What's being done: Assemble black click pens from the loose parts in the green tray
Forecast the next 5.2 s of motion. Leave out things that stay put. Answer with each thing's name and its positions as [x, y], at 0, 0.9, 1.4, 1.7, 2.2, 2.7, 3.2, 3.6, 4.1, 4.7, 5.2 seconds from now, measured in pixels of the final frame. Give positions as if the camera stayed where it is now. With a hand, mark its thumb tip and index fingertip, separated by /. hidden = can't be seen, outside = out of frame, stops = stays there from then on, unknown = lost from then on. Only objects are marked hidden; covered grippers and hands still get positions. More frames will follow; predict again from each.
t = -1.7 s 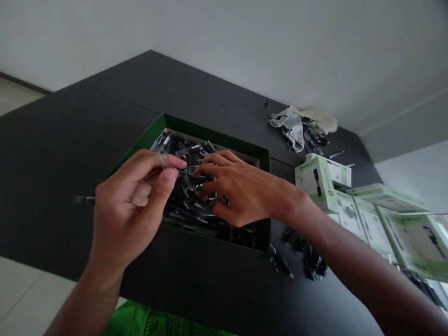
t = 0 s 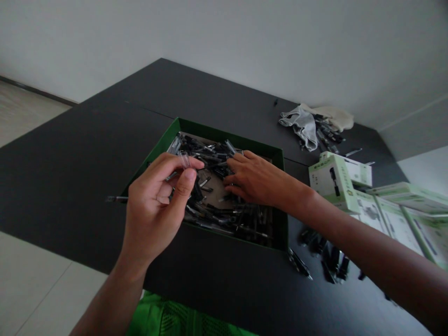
clear pen barrel with black clip: [190, 175] [182, 170] [181, 167] [176, 170] [183, 171] [202, 178] [214, 183] [223, 186] [236, 166] [237, 176] [233, 177]
small black pen plunger: hidden hidden hidden hidden hidden hidden [346, 151] [412, 174] [303, 178] [288, 181] [339, 192]
left hand: [198, 168]/[206, 170] [189, 166]/[197, 165] [189, 164]/[197, 163] [179, 159]/[189, 155] [185, 161]/[193, 160] [205, 172]/[211, 169] [220, 180]/[220, 168] [230, 186]/[227, 170] [246, 169]/[243, 161] [252, 172]/[241, 161] [239, 171]/[237, 162]
right hand: [224, 190]/[229, 186] [205, 172]/[208, 170] [200, 174]/[203, 169] [219, 175]/[210, 166] [221, 193]/[218, 191] [231, 183]/[223, 183] [349, 153]/[338, 144] [428, 177]/[401, 150] [305, 181]/[302, 181] [294, 183]/[283, 181] [343, 189]/[326, 182]

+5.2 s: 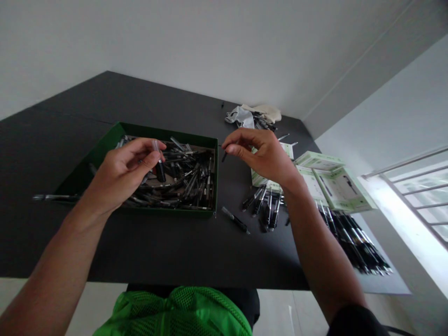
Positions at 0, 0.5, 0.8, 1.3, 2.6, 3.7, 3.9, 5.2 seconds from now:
clear pen barrel with black clip: [159, 161] [189, 162] [194, 165] [190, 164] [230, 184] hidden hidden hidden
small black pen plunger: [225, 155] [201, 148] [197, 157] [191, 155] hidden hidden hidden hidden
bunch of clear pen barrels with black clips: [266, 205] [266, 205] [266, 205] [266, 205] [266, 205] [266, 210] [263, 209] [269, 190]
left hand: [159, 153]/[164, 149] [191, 166]/[198, 158] [200, 171]/[203, 168] [197, 172]/[199, 173] [154, 152]/[173, 134] [257, 202]/[257, 199] [255, 201]/[256, 199] [273, 202]/[275, 185]
right hand: [221, 150]/[222, 151] [208, 138]/[199, 136] [201, 150]/[192, 153] [195, 157]/[177, 149] [231, 182]/[236, 193] [267, 208]/[267, 216] [263, 207]/[263, 210] [263, 190]/[263, 200]

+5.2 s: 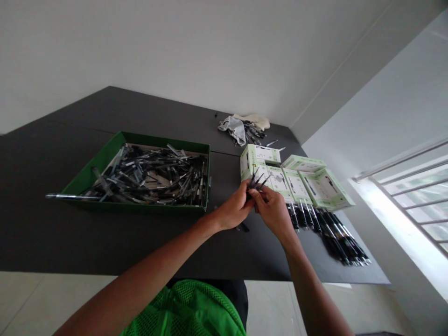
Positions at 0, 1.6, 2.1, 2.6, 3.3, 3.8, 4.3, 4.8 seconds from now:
bunch of clear pen barrels with black clips: [255, 189] [187, 168] [181, 162] [178, 162] [179, 167] [176, 168] [177, 168] [173, 165]
bunch of pen refills: hidden [230, 171] [223, 174] [223, 178] stops
small black pen plunger: hidden [241, 225] [241, 225] [248, 221] [195, 139] [148, 130] [154, 140] [159, 151]
left hand: [258, 199]/[260, 185] [200, 171]/[200, 165] [195, 163]/[196, 157] [193, 167]/[192, 160] [191, 167]/[196, 172] [188, 167]/[193, 171] stops
right hand: [249, 188]/[250, 198] [231, 175]/[224, 171] [229, 178]/[223, 164] [246, 222]/[245, 223] [221, 143]/[214, 137] [188, 141]/[178, 146] [187, 146]/[172, 142] [179, 157]/[176, 154]

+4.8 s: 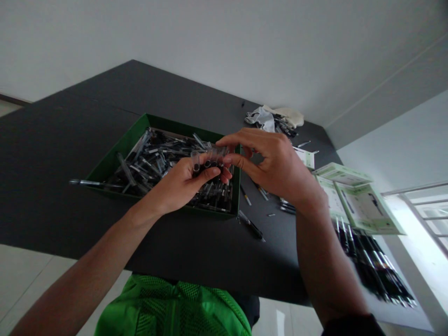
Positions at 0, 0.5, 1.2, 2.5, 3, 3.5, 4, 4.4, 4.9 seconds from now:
bunch of clear pen barrels with black clips: [208, 162] [204, 162] [204, 162] [145, 137] [142, 145] [139, 144] stops
clear pen barrel with black clip: [224, 163] [237, 160] [280, 215] stops
left hand: [226, 166]/[231, 170] [229, 166]/[231, 164] [229, 166]/[230, 167] [173, 137]/[178, 145] [164, 146]/[170, 153] [162, 146]/[169, 151] stops
right hand: [223, 156]/[218, 152] [239, 152]/[235, 151] [290, 198]/[294, 191] [225, 187]/[220, 195] [212, 181]/[189, 186] [223, 188]/[215, 199] [210, 196]/[207, 205] [208, 196]/[207, 203] [212, 192]/[211, 195]

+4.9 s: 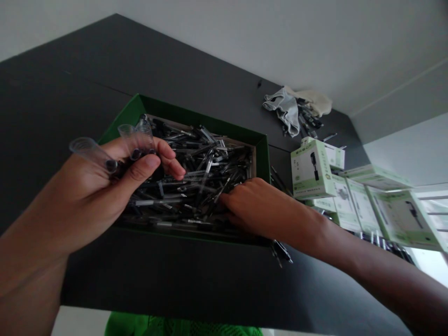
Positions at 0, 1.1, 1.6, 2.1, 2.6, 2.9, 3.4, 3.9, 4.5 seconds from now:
bunch of clear pen barrels with black clips: [125, 155] [123, 154] [167, 174] [240, 228] [293, 214] [305, 219] [327, 221] [315, 211] [303, 184]
small black pen plungers: hidden hidden hidden [304, 220] hidden hidden outside hidden hidden
clear pen barrel with black clip: hidden hidden hidden hidden hidden hidden [353, 217] [338, 211] [327, 193]
left hand: [162, 155]/[174, 160] [166, 154]/[176, 161] [204, 171]/[207, 180] [286, 238]/[274, 228] [349, 237]/[327, 218] [370, 243]/[334, 222] [401, 246]/[341, 242] [378, 234]/[353, 211] [345, 197]/[328, 188]
right hand: [231, 205]/[229, 208] [231, 208]/[233, 217] [236, 192]/[239, 184] [288, 225]/[276, 207] unknown

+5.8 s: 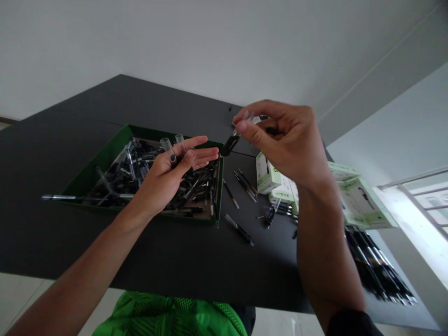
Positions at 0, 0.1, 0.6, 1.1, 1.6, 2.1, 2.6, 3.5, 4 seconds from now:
bunch of clear pen barrels with black clips: [175, 152] [176, 153] [182, 158] [195, 167] [204, 175] [201, 172] [198, 172] [195, 171] [193, 171]
small black pen plungers: [270, 131] [258, 142] [245, 144] [235, 135] [224, 124] [208, 140] [203, 151] [200, 156] hidden
clear pen barrel with black clip: [234, 138] [225, 158] [215, 157] [211, 164] [218, 172] [216, 173] hidden hidden hidden
left hand: [199, 150]/[209, 141] [202, 151]/[210, 141] [206, 158]/[219, 150] [217, 169]/[223, 171] [224, 176]/[230, 182] [222, 175]/[230, 181] [223, 174]/[226, 183] [220, 175]/[228, 182] [218, 173]/[225, 177]
right hand: [227, 132]/[229, 133] [220, 142]/[222, 143] [212, 144]/[211, 146] [232, 120]/[219, 112] [219, 120]/[216, 128] [203, 139]/[203, 146] [199, 152]/[193, 154] [198, 157]/[194, 155] [199, 168]/[196, 159]

